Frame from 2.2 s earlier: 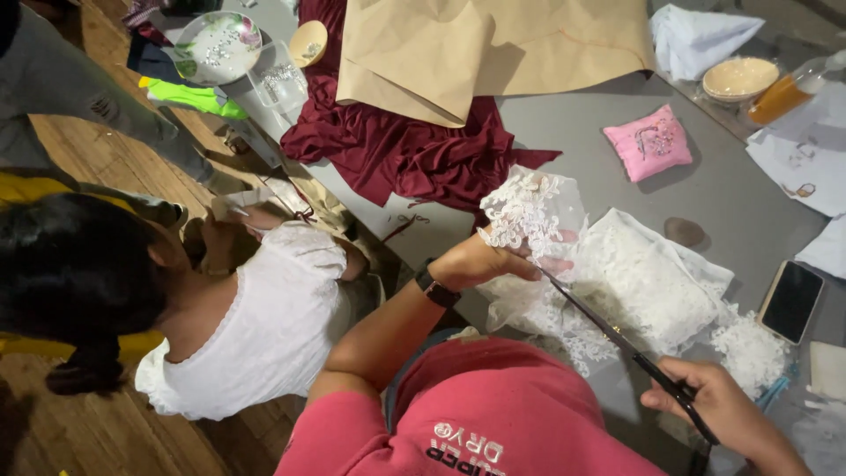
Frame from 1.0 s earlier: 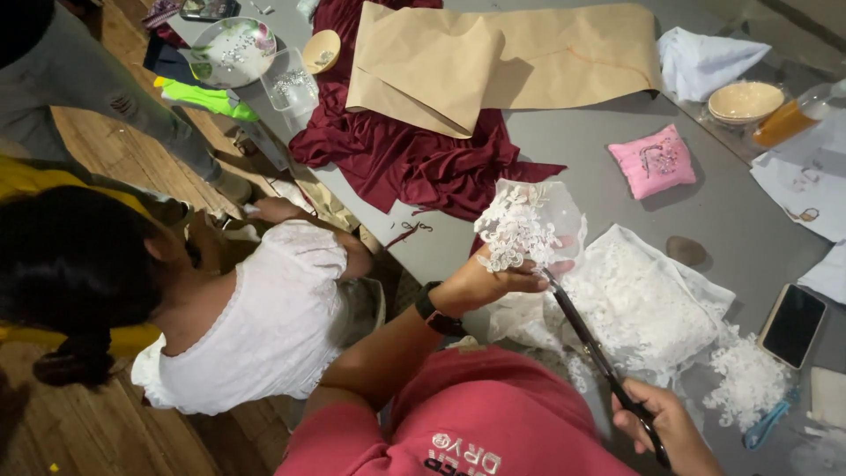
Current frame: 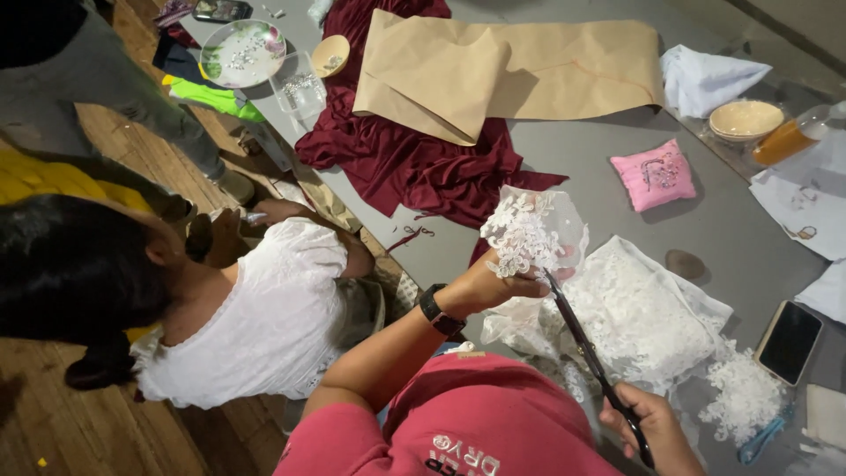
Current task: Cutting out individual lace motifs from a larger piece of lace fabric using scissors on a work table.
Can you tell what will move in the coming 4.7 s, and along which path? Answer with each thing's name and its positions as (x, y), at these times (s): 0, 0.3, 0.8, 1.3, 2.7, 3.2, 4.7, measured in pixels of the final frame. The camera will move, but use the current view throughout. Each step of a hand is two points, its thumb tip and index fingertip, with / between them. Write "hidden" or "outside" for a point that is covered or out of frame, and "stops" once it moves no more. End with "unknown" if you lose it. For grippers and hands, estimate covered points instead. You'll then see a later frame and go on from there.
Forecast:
large black scissors: (594, 361) (594, 358) (586, 361) (579, 364) (629, 387) (629, 387) (632, 397)
white lace piece on sheer mesh: (531, 235) (530, 236) (499, 274) (492, 307) (533, 286) (536, 283) (534, 277)
left hand: (553, 291)/(567, 245) (550, 290)/(567, 246) (481, 230)/(483, 227) (461, 252)/(471, 276) (534, 319)/(547, 267) (550, 331)/(557, 269) (547, 292)/(557, 265)

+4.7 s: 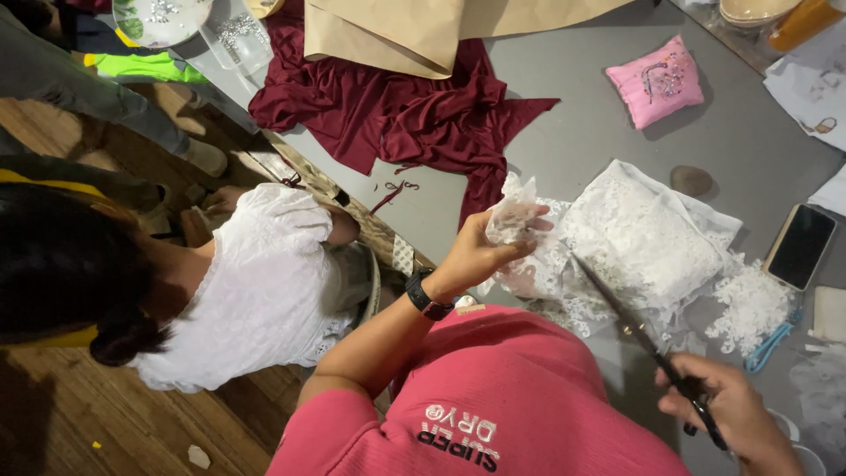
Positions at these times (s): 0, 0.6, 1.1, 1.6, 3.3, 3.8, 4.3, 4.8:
large black scissors: (634, 329) (640, 323) (626, 318) (619, 323) hidden hidden (566, 219) (638, 312)
white lace piece on sheer mesh: (522, 227) (528, 231) (539, 249) (540, 250) (468, 264) (440, 307) (485, 309) (525, 269)
left hand: (537, 243)/(546, 211) (540, 260)/(559, 211) (540, 286)/(569, 230) (539, 292)/(576, 229) (504, 291)/(487, 251) (442, 313)/(406, 280) (447, 324)/(432, 298) (527, 259)/(496, 276)
right hand: (659, 401)/(661, 388) (652, 392)/(695, 383) (643, 385)/(679, 369) (627, 388)/(678, 382) unknown

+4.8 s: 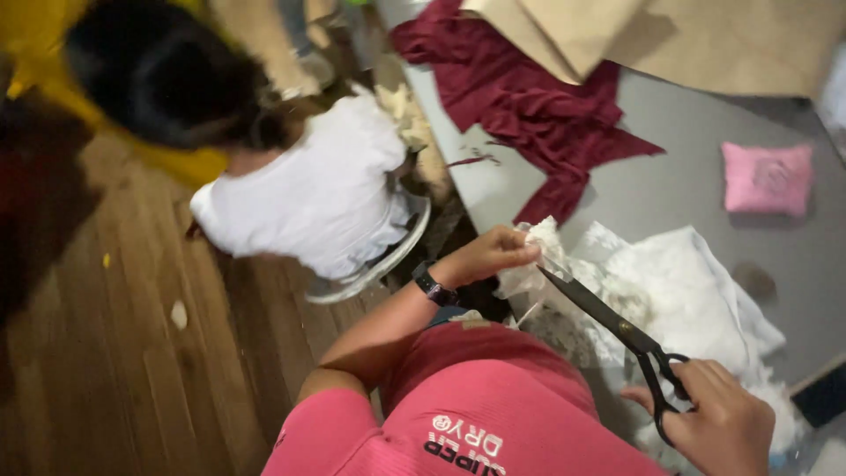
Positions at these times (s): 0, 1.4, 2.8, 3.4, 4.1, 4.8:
large black scissors: (627, 331) (634, 327) (615, 330) (609, 333) (631, 358) (638, 362)
white lace piece on sheer mesh: (534, 259) (577, 232) (576, 236) (578, 236) (581, 247) (583, 254)
left hand: (539, 250)/(504, 260) (591, 261)/(606, 239) (593, 254)/(602, 222) (597, 249)/(596, 228) (596, 269)/(612, 247) (576, 286)/(606, 267)
right hand: (621, 385)/(671, 389) (612, 376)/(660, 390) (593, 385)/(629, 402) (598, 381)/(608, 396) (631, 416)/(640, 415) (649, 423)/(672, 431)

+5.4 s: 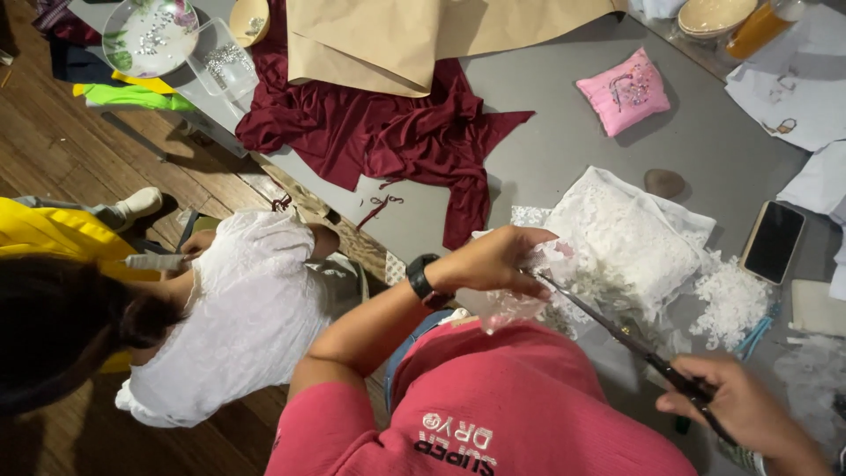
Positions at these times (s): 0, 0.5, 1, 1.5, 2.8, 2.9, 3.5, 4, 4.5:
large black scissors: (631, 342) (611, 342) (613, 343) (617, 343) (634, 297) (638, 291) (609, 307) (605, 303) (598, 301)
white lace piece on sheer mesh: (542, 271) (544, 265) (541, 267) (538, 271) (515, 259) (514, 268) (522, 234) (511, 238) (508, 235)
left hand: (552, 301)/(568, 264) (553, 294)/(568, 250) (548, 297)/(567, 252) (539, 304)/(564, 262) (504, 254)/(518, 259) (506, 255)/(494, 266) (533, 222)/(537, 222) (531, 236)/(538, 236) (537, 252)/(527, 250)
right hand: (653, 405)/(679, 409) (629, 392)/(642, 404) (636, 394)/(647, 406) (641, 400)/(667, 405) (630, 356)/(627, 353) (630, 346)/(625, 348) (602, 370)/(637, 366) (597, 360)/(636, 358) (589, 363)/(626, 349)

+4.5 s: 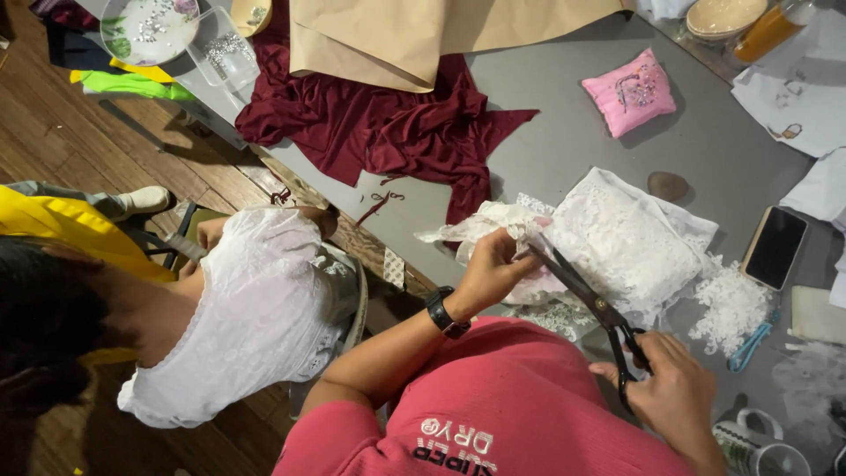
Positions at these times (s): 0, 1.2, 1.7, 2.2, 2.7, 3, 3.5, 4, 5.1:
large black scissors: (601, 307) (599, 311) (599, 316) (595, 319) (605, 323) (610, 301) (593, 298) (582, 296) (605, 341)
white lace piece on sheer mesh: (513, 238) (521, 237) (526, 240) (532, 241) (541, 263) (557, 248) (517, 232) (521, 225) (520, 241)
left hand: (542, 255)/(532, 253) (545, 266)/(523, 258) (550, 269)/(528, 262) (548, 270)/(545, 259) (552, 286)/(544, 265) (550, 289)/(547, 245) (478, 228)/(485, 239) (526, 218)/(528, 211) (524, 232)/(549, 215)
right hand: (591, 368)/(629, 356) (591, 378)/(628, 369) (604, 381)/(632, 381) (597, 382)/(623, 379) (621, 373)/(615, 381) (623, 355)/(601, 361) (605, 345)/(586, 357) (586, 340)/(578, 351) (630, 399)/(617, 397)

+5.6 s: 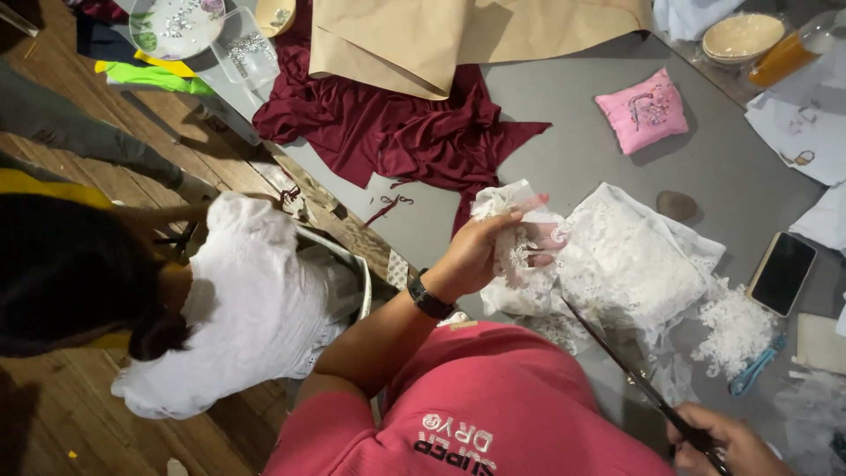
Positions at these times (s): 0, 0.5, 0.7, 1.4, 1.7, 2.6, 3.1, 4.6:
large black scissors: (636, 378) (621, 345) (599, 348) (590, 334) (590, 334) (594, 324) (593, 329) (580, 329)
left hand: (520, 211)/(547, 199) (529, 221)/(559, 219) (534, 229)/(561, 215) (548, 276)/(565, 253) (546, 276)/(559, 230) (544, 266)/(515, 223) (542, 261)/(519, 206) (544, 258)/(518, 202)
right hand: (669, 443)/(672, 441) (655, 412)/(626, 403) (634, 394)/(615, 406) (607, 386)/(602, 391) (608, 391)/(605, 396) (605, 380)/(610, 392) (615, 387)/(607, 389) (598, 392)/(588, 391)

